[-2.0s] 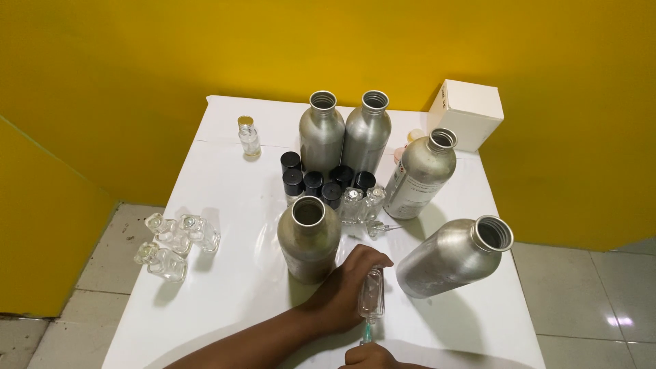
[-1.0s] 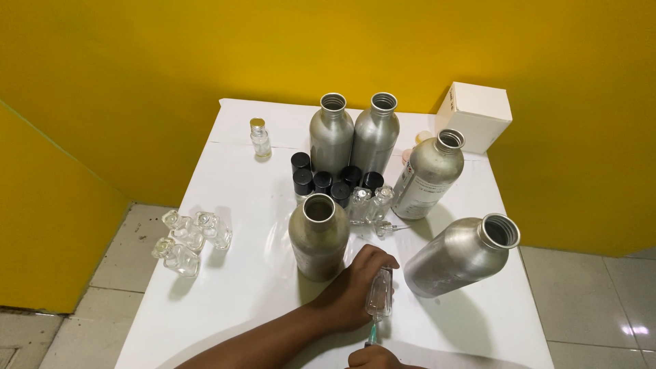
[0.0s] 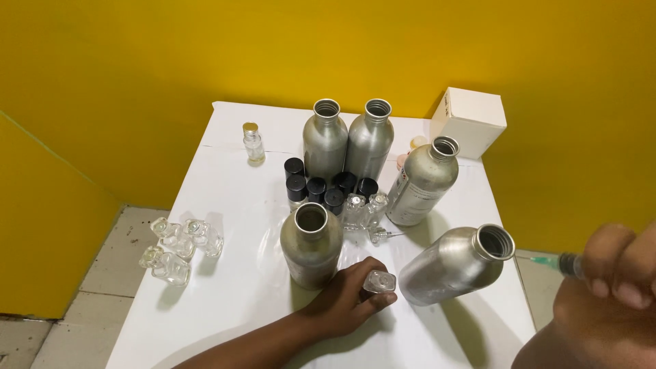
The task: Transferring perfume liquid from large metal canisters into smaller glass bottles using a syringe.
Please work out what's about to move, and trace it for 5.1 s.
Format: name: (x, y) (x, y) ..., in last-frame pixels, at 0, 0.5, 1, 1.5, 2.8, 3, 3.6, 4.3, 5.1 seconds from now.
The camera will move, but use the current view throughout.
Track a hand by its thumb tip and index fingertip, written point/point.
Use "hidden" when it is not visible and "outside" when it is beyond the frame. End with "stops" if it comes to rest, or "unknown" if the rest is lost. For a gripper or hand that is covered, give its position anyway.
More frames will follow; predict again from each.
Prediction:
clear plastic syringe with green needle hub: (584, 268) (543, 207) (505, 189) (506, 188) (516, 195) (524, 193) (625, 232) (523, 276) (461, 245)
right hand: outside/(649, 297) (583, 181)/(577, 168) (515, 172)/(498, 169) (518, 171)/(493, 163) (528, 171)/(507, 163) (539, 171)/(517, 162) outside (635, 299)/(514, 303) (515, 229)/(460, 269)

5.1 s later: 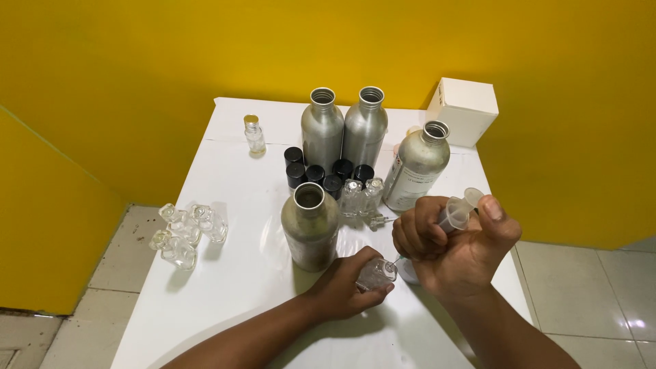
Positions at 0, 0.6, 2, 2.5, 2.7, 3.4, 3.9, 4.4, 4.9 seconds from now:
clear plastic syringe with green needle hub: (446, 220) (451, 223) (442, 238) (380, 341) (358, 351) (371, 328) (381, 347) (349, 323) (221, 196)
small rectangular clear glass bottle: (376, 274) (373, 269) (375, 275) (376, 272) (376, 272) (368, 262) stops
left hand: (387, 291)/(381, 266) (387, 287)/(379, 271) (386, 295)/(380, 271) (385, 284)/(388, 259) (380, 282)/(386, 264) (373, 276)/(376, 237) (368, 357)/(369, 330) outside (197, 201)/(190, 174)
right hand: (494, 202)/(446, 244) (504, 210)/(453, 245) (469, 220)/(441, 260) (358, 368)/outside outside (326, 354)/(322, 361) (366, 365)/(380, 366) (412, 367)/(419, 326) (346, 281)/(371, 246)

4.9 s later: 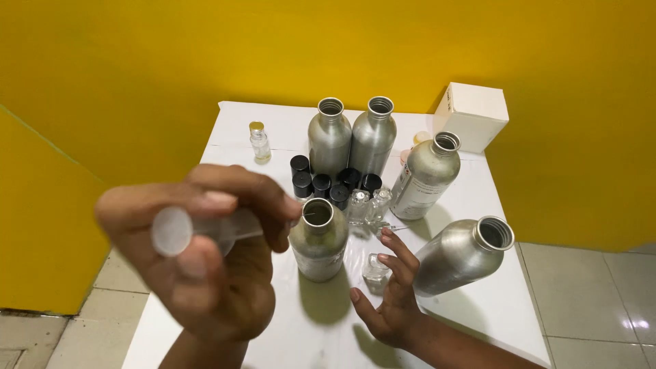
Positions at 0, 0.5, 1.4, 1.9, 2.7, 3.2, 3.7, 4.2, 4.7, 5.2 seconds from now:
clear plastic syringe with green needle hub: (231, 225) (306, 179) (312, 184) (316, 179) (309, 176) (306, 177) (197, 200) (261, 290) (331, 270) (333, 266)
small rectangular clear glass bottle: (376, 270) (376, 264) (377, 251) (374, 254) (371, 254) (370, 254) (368, 255) (372, 262) (376, 270) (375, 274)
left hand: (206, 234)/(198, 202) (297, 152)/(312, 146) (308, 162)/(320, 165) (311, 164)/(331, 164) (302, 159)/(328, 142) (295, 162)/(318, 138) (141, 213)/(167, 154) (183, 301)/(270, 309) (297, 256)/(344, 276) (308, 241)/(345, 273)
right hand: (354, 289)/(379, 255) (365, 277)/(382, 232) (362, 257)/(366, 241) (362, 258)/(362, 244) (357, 260)/(358, 245) (356, 262)/(360, 239) (355, 269)/(361, 241) (361, 275)/(359, 250) (367, 285)/(359, 260) (371, 291)/(358, 262)

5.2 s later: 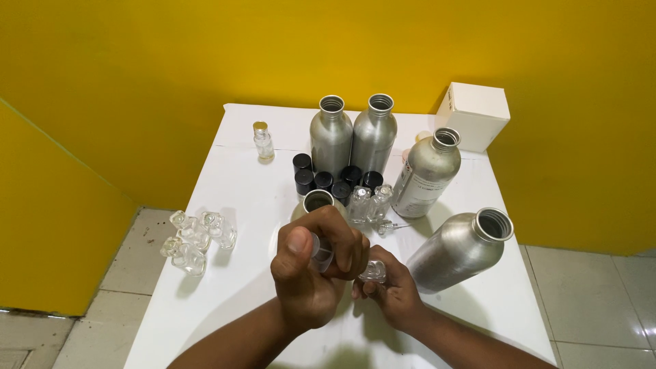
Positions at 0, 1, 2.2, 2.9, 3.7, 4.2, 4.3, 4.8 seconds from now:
clear plastic syringe with green needle hub: (325, 256) (329, 262) (178, 201) (298, 175) (322, 170) (318, 166) stops
small rectangular clear glass bottle: (373, 272) (373, 273) (369, 267) (368, 258) (361, 252) (366, 250) stops
left hand: (300, 231)/(338, 264) (315, 238)/(343, 268) (124, 207)/(140, 191) (287, 152)/(310, 153) (321, 160)/(337, 162) (314, 152)/(329, 154) (318, 155)/(336, 154) (313, 155)/(332, 145)
right hand: (369, 288)/(356, 260) (366, 289)/(358, 258) (364, 278)/(357, 253) (362, 272)/(358, 249) (353, 263)/(350, 244) (358, 261)/(358, 237) stops

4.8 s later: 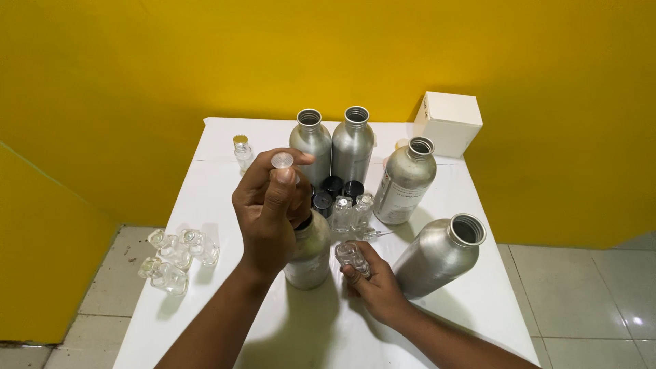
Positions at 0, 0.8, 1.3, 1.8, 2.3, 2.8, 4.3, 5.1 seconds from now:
clear plastic syringe with green needle hub: (291, 182) (289, 192) (285, 190) (278, 189) (145, 254) (230, 305) (333, 309) (287, 246)
small rectangular clear glass bottle: (353, 258) (348, 258) (361, 260) (350, 259) (354, 258) (360, 277) hidden (363, 297)
left hand: (287, 171)/(306, 160) (287, 186)/(304, 174) (279, 180)/(299, 168) (270, 179)/(290, 156) (36, 313)/(132, 223) (146, 303)/(235, 313) (321, 313)/(364, 310) (230, 212)/(287, 247)
right hand: (344, 267)/(343, 246) (344, 267)/(342, 245) (355, 270)/(353, 249) (345, 267)/(343, 248) (346, 279)/(349, 243) (345, 287)/(343, 262) (350, 308)/(345, 292) (350, 310)/(350, 279)

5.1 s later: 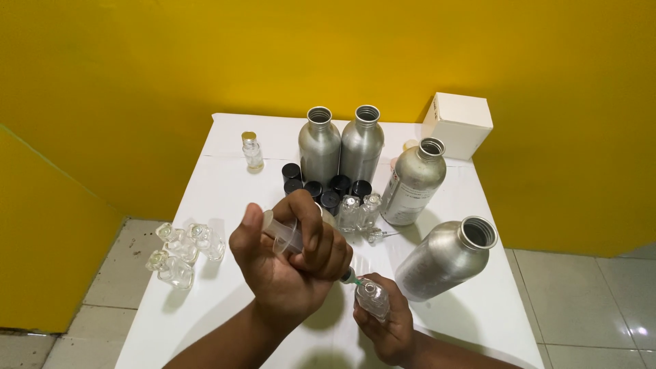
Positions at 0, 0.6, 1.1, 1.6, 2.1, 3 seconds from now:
clear plastic syringe with green needle hub: (302, 246) (288, 252) (303, 258) (262, 236) (230, 223) (301, 190)
small rectangular clear glass bottle: (372, 299) (369, 297) (367, 294) (368, 285) (374, 264) (365, 260)
left hand: (246, 209)/(302, 247) (254, 225)/(298, 255) (278, 230)/(314, 258) (200, 249)/(261, 221) (200, 235)/(226, 204) (294, 183)/(313, 169)
right hand: (359, 311)/(359, 280) (357, 311)/(359, 278) (356, 309)/(354, 279) (356, 300)/(354, 270) (360, 277)/(363, 247) (354, 271)/(354, 245)

